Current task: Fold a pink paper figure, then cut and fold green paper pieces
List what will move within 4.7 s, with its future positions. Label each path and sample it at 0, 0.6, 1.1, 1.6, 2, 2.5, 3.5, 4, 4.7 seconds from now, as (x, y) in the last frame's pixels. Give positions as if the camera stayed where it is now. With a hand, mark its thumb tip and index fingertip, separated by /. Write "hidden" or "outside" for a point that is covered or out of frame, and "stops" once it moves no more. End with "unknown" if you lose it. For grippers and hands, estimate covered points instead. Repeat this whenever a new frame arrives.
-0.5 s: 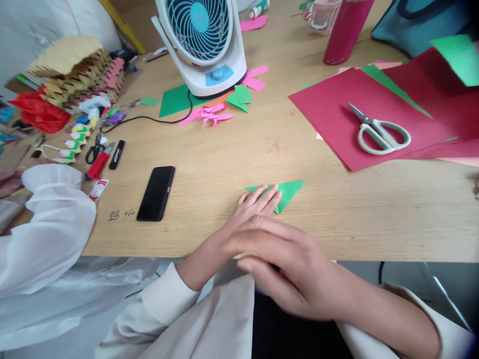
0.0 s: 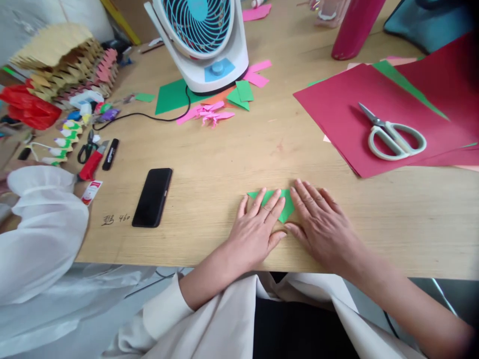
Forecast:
green folded paper triangle: (283, 202) (284, 200) (283, 201) (280, 192) (281, 194) (282, 191) (278, 189) stops
left hand: (284, 231)/(285, 200) (293, 244)/(292, 206) (291, 254)/(293, 209) (293, 247)/(293, 200) (281, 222)/(279, 189) (276, 204)/(276, 185) (269, 190)/(272, 188) stops
right hand: (285, 224)/(287, 190) (299, 222)/(293, 191) (308, 216)/(303, 187) (304, 182)/(306, 177) (299, 180)/(303, 178) (292, 184)/(301, 187) (285, 188)/(283, 183) (296, 198)/(278, 185) (285, 182)/(286, 186)

